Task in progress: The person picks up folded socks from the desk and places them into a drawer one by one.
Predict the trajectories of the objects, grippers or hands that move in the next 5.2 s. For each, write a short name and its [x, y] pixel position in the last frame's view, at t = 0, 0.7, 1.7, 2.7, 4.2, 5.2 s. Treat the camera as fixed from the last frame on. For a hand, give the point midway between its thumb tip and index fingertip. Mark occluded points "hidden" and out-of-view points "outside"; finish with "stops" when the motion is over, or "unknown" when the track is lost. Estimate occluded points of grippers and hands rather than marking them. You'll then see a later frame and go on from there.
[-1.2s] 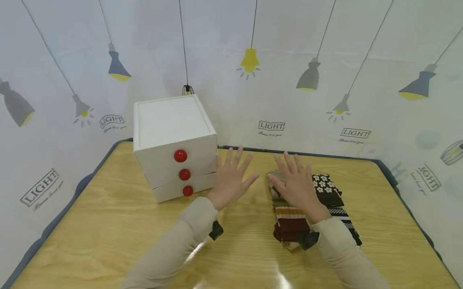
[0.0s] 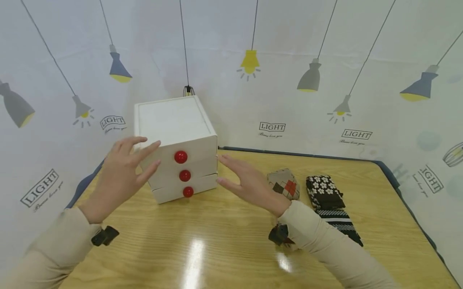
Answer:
white drawer with red knob: [179, 157] [179, 157] [180, 158] [189, 192] [192, 210] [192, 210]
black socks with white stripes: [340, 224] [340, 224] [340, 224] [340, 224] [340, 224] [333, 230]
left hand: [165, 151] [153, 147] stops
right hand: [219, 167] [190, 162] [182, 160] [192, 197] [313, 199] [336, 215]

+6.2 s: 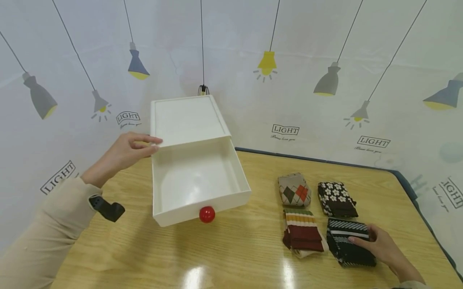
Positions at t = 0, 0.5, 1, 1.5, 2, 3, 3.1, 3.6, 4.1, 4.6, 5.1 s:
black socks with white stripes: [350, 242] [352, 244] [353, 227] [304, 171] [220, 155] [180, 181] [180, 181] [183, 183] stops
right hand: [352, 232] [354, 225] [354, 209] [307, 157] [227, 140] [190, 161] [188, 163] [188, 157] [227, 146] [311, 148] [338, 176]

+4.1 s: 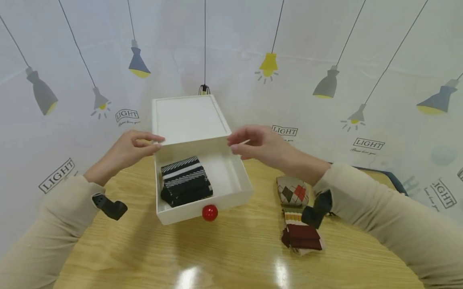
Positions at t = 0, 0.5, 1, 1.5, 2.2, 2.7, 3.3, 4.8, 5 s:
dark brown socks with white flowers: [337, 194] [337, 194] [337, 194] [337, 194] [342, 194] [341, 194] [340, 196] [347, 167] [339, 150]
right hand: [231, 146] [312, 148] [335, 176] [340, 189] [334, 191] [334, 193] [332, 195] [342, 165] [326, 149]

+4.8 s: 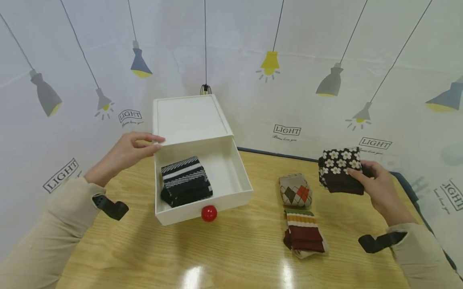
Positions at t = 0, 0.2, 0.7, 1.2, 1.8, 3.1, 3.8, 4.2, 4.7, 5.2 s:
dark brown socks with white flowers: [341, 170] [323, 155] [264, 149] [228, 161] [217, 169] [221, 170] stops
right hand: [346, 165] [329, 149] [273, 139] [237, 148] [223, 155] [228, 159] [232, 159] [245, 171] [217, 216] [209, 210]

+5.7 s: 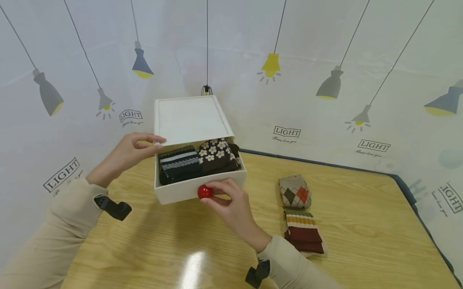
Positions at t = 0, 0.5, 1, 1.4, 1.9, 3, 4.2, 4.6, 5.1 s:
white drawer with red knob: [203, 189] [199, 173] [198, 165] [197, 161] [196, 156] stops
white drawer with red knob: hidden [196, 176] [196, 176] [196, 176] [196, 176] [197, 173] [205, 223] stops
right hand: [206, 191] [203, 174] [200, 165] [199, 159] [198, 155] [199, 173] [211, 225] [244, 219] [304, 214]

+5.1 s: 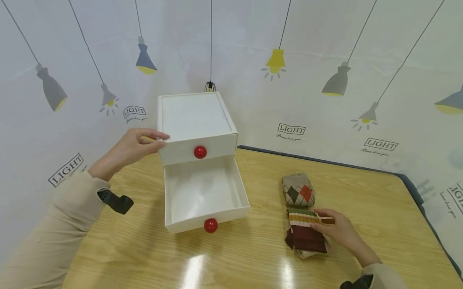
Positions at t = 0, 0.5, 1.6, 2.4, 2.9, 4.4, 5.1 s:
maroon socks with colorful stripes: [306, 231] [306, 232] [305, 241] [241, 183] [201, 185] [188, 197] [188, 197]
right hand: [308, 213] [307, 215] [308, 221] [248, 166] [211, 167] [215, 171] [298, 162]

